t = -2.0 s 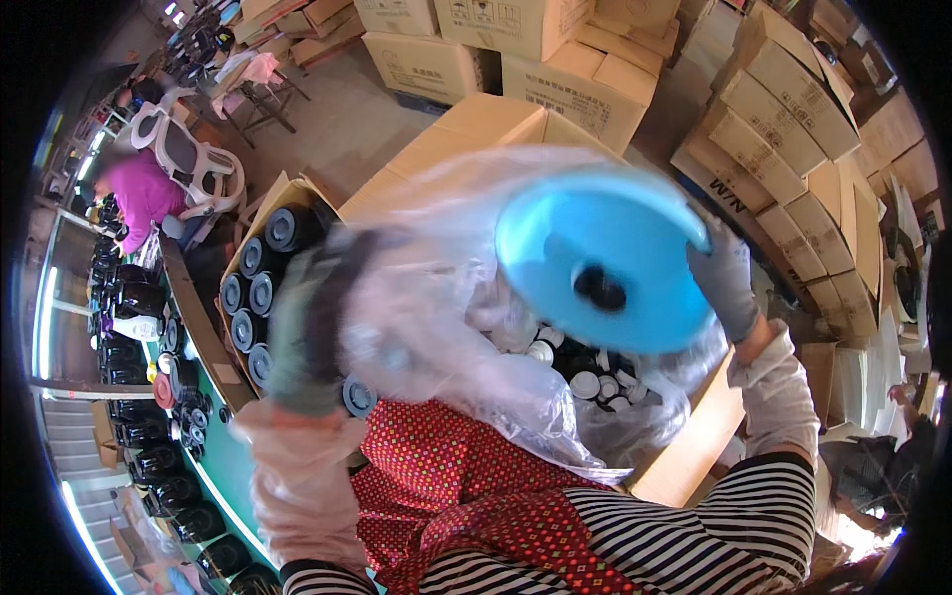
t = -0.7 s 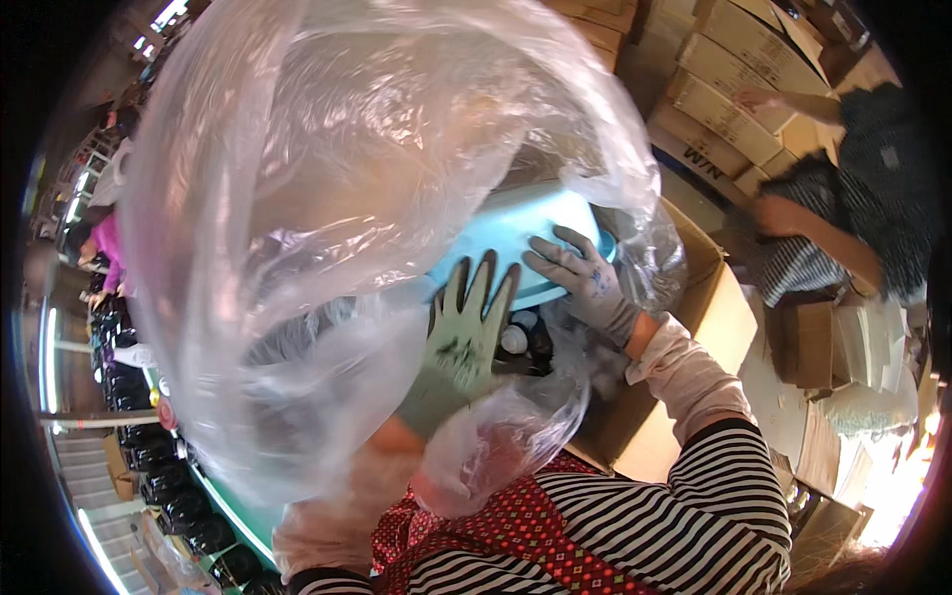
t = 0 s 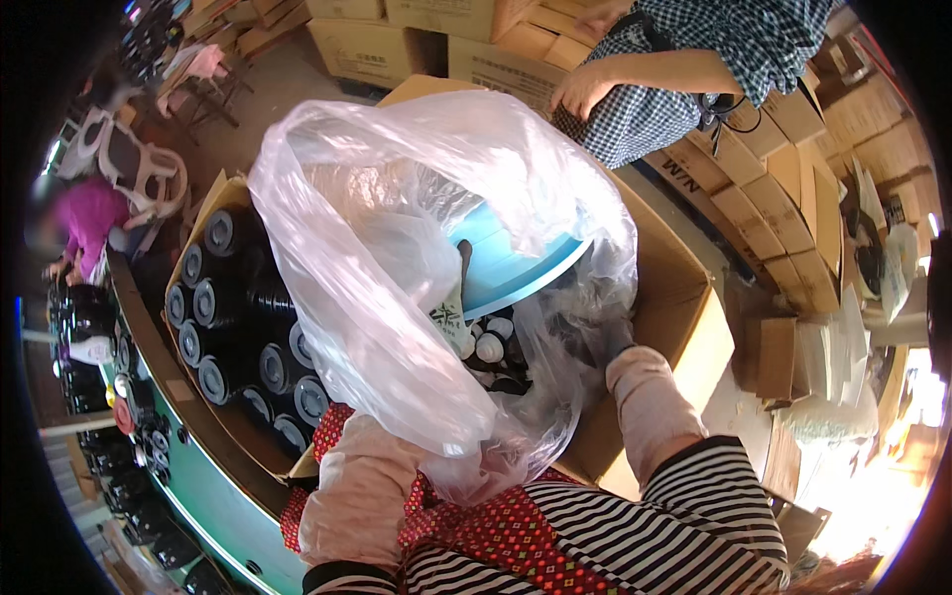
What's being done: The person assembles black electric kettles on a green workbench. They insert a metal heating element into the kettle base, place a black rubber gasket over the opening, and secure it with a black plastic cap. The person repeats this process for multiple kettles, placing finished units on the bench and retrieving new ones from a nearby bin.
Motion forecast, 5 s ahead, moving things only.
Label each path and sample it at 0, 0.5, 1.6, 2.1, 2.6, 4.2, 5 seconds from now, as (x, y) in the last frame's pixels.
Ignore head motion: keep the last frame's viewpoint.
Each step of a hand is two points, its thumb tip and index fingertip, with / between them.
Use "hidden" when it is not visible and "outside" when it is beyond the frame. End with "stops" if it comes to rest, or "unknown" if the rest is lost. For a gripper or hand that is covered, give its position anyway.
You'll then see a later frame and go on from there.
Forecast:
light blue plastic basin: (513, 265) (490, 225) (487, 286) (518, 265) (488, 225) (271, 525) (210, 514)
large clear plastic bag: (424, 275) (496, 255) (544, 173) (633, 388) (367, 400) stops
left hand: (461, 337)/(449, 273) (467, 336)/(453, 282) (493, 330)/(500, 313) (452, 353)/(459, 337) (381, 351)/(391, 329) (341, 575)/(338, 557) (263, 525)/(258, 519)
right hand: (587, 296)/(579, 295) (739, 164)/(695, 137) (807, 33)/(769, 15) (830, 240)/(838, 192) (629, 448)/(632, 437) (406, 410)/(365, 337) (371, 424)/(329, 380)

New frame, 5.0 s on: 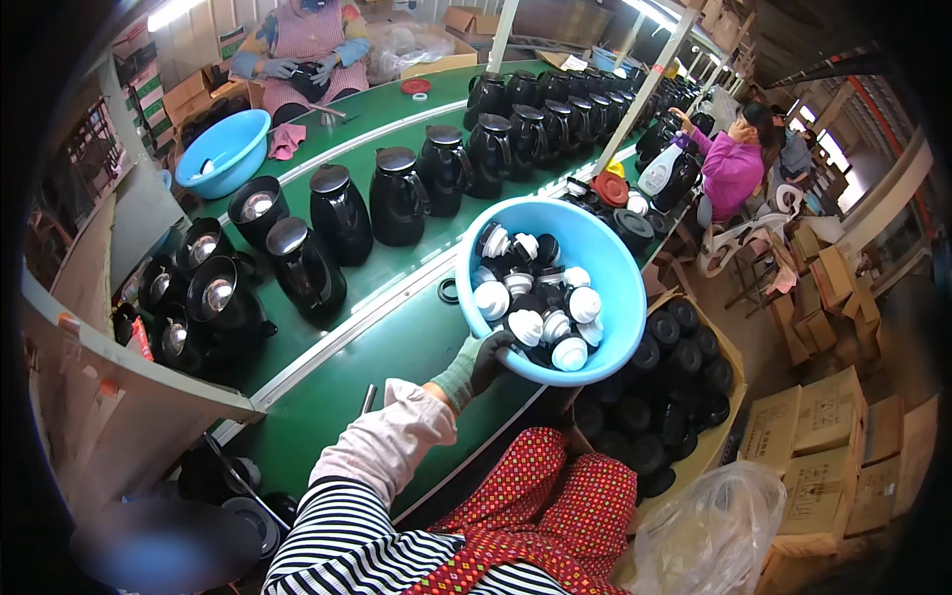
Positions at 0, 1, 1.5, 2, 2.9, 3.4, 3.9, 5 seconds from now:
black kettle: (226, 308) (229, 300) (439, 442) (609, 551) (477, 440) (507, 441) (498, 490) (478, 522)
black round base cap: hidden hidden hidden hidden hidden (651, 408) (597, 509) (585, 567)
left hand: (508, 347)/(510, 338) (251, 315)/(226, 291) (397, 490)/(420, 463) (517, 544)/(535, 440) (483, 436)/(475, 413) (506, 422)/(510, 404) (467, 460)/(500, 448) (466, 499)/(488, 463)
right hand: (625, 520)/(661, 494) (644, 440)/(641, 421) (508, 450)/(517, 388) (654, 538)/(632, 514) (606, 419)/(633, 393) (659, 404)/(650, 388) (587, 548)/(606, 462) outside/(592, 527)

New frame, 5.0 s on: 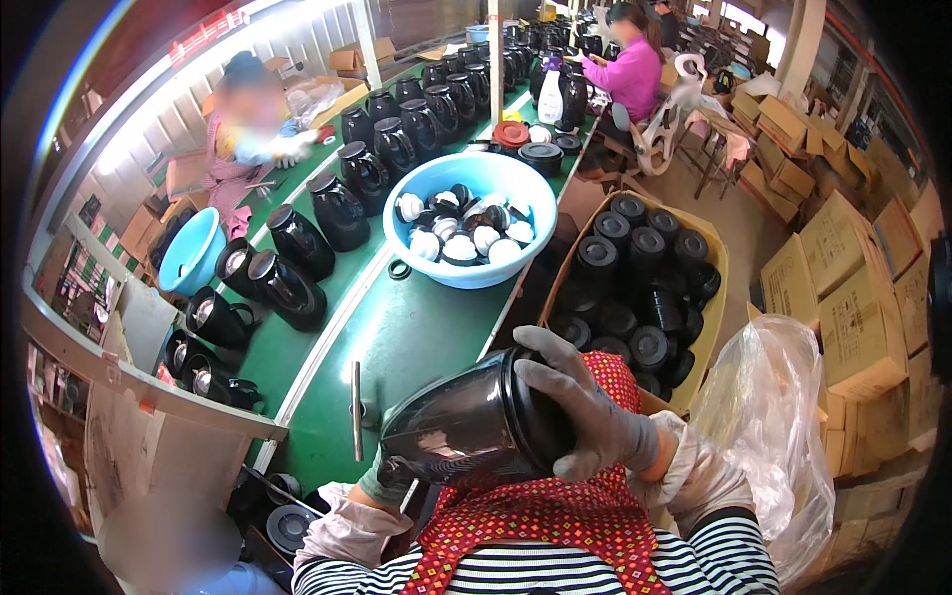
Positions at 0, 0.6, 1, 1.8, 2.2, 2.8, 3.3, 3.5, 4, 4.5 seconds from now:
black kettle: (458, 424) (476, 394) (489, 397) (468, 408) (499, 379) (505, 387) (506, 388) (492, 390) (568, 369) (556, 425)
black round base cap: (538, 412) (569, 384) (567, 380) (562, 384) (564, 378) hidden hidden hidden hidden (564, 367)
left hand: (439, 404)/(459, 375) (420, 379)/(406, 333) (429, 384)/(422, 348) (413, 387)/(443, 372) (465, 364)/(467, 334) (477, 445)/(502, 382) (498, 443)/(510, 385) (506, 432)/(481, 342) (515, 457)/(479, 382) (376, 441)/(345, 404)
right hand: (556, 494)/(520, 364) (568, 369)/(532, 340) (553, 353)/(527, 339) (559, 431)/(544, 347) (553, 373)/(549, 336) (536, 430)/(515, 381) (540, 430)/(512, 390) (543, 413)/(539, 339) (644, 326)/(615, 323) (546, 365)/(564, 369)

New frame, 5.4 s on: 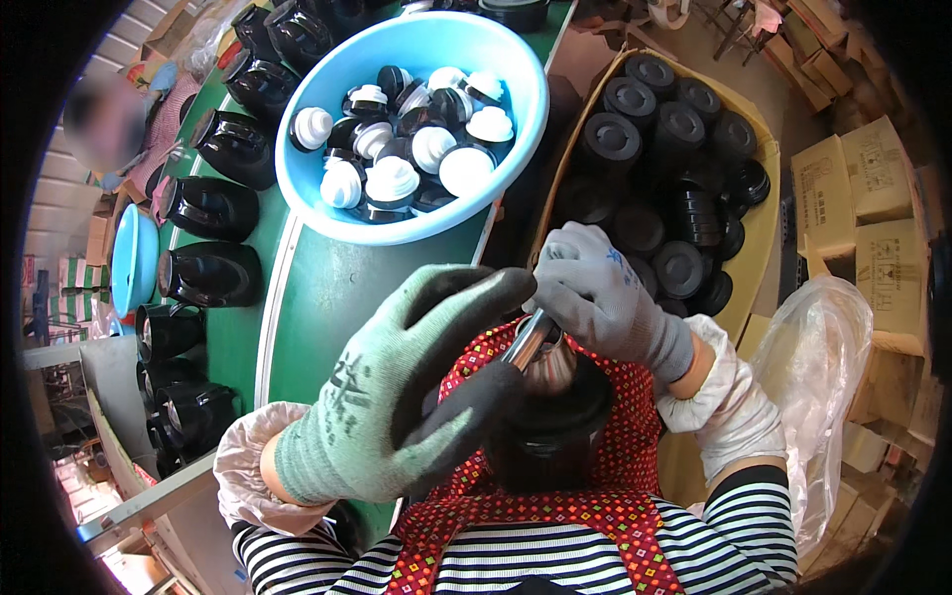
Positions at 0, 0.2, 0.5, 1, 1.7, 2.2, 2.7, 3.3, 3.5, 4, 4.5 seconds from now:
metal T-handle wrench: (533, 342) (537, 350) (537, 358) (542, 341) (575, 341) (543, 341) (558, 337) (558, 319) (581, 330) (580, 301) (577, 352)
left hand: (504, 391)/(520, 282) (519, 388)/(541, 297) (497, 368)/(525, 313) (512, 355)/(513, 326) (549, 385)/(558, 344) (653, 399)/(685, 342) (571, 497)/(625, 451) (610, 444)/(647, 343) (564, 419)/(608, 387) (581, 378)/(560, 286) (539, 411)/(578, 310)
right hand: (526, 309)/(525, 292) (539, 319)/(549, 312) (548, 356)/(565, 331) (561, 363)/(559, 321) (525, 271)/(507, 263) (480, 355)/(465, 354) (540, 333)/(550, 332) (566, 371)/(563, 335) (571, 373)/(582, 341) (564, 382)/(537, 332) (560, 404)/(587, 369)

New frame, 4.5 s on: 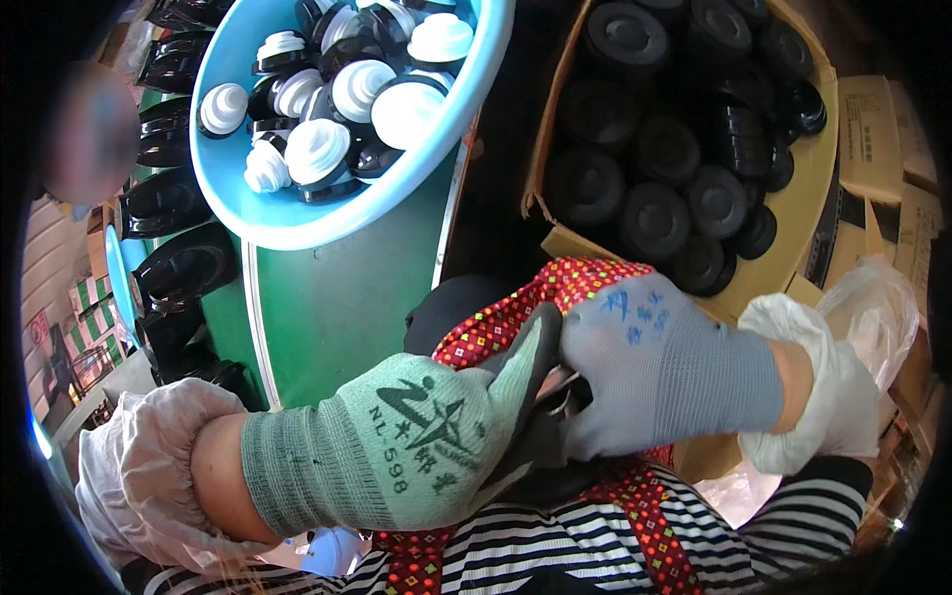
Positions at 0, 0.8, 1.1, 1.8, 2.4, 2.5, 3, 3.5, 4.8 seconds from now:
black kettle: (543, 476) (523, 459) (521, 452) (348, 336) (303, 361) (312, 350) (313, 349) (314, 308) (350, 349)
black round base cap: hidden (535, 401) (530, 383) hidden hidden hidden hidden hidden hidden
metal T-handle wrench: (556, 387) (308, 328) (307, 364) (306, 393) stops
left hand: (505, 453)/(567, 322) (324, 364)/(300, 306) (316, 370)/(289, 358) (353, 399)/(326, 367) (365, 375)/(288, 340) (377, 360)/(308, 319) (369, 393)/(280, 346) (313, 291)/(300, 265) (391, 386)/(298, 347)
right hand: (533, 442)/(586, 365) (563, 487)/(569, 361) (549, 452)/(552, 363) (414, 258)/(405, 235) (306, 329)/(284, 249) (309, 325)/(265, 258) (298, 314)/(306, 258) (320, 284)/(332, 254) (373, 124)/(308, 119)

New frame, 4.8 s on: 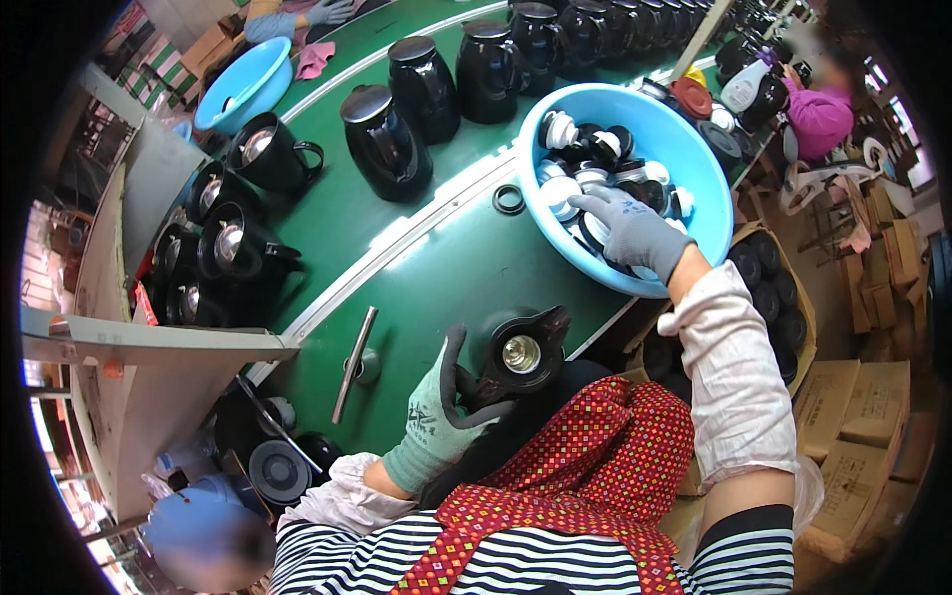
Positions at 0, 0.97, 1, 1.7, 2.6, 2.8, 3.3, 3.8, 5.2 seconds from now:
black kettle: (518, 357) (497, 385) (498, 383) (507, 382) (509, 376) (501, 387) (465, 346) (328, 184) (330, 201)
black and white stopper lid: (598, 226) (564, 405) (565, 406) (586, 399) (571, 390) (543, 409) (446, 303) (293, 152) (290, 157)
black kettle: (242, 250) (242, 250) (242, 250) (242, 250) (242, 250) (242, 250) (242, 250) (242, 250) (601, 440)
left hand: (503, 408)/(451, 324) (537, 424)/(537, 347) (538, 424)/(538, 347) (550, 419)/(551, 343) (534, 411)/(526, 357) (518, 417)/(514, 369) (428, 343)/(418, 325) (325, 176)/(311, 182) (476, 405)/(482, 372)
right hand: (607, 240)/(572, 196) (556, 417)/(581, 350) (557, 417)/(582, 350) (580, 429)/(601, 329) (561, 412)/(557, 341) (541, 416)/(528, 369) (524, 367)/(552, 299) (513, 390)/(520, 355) (682, 492)/(658, 425)

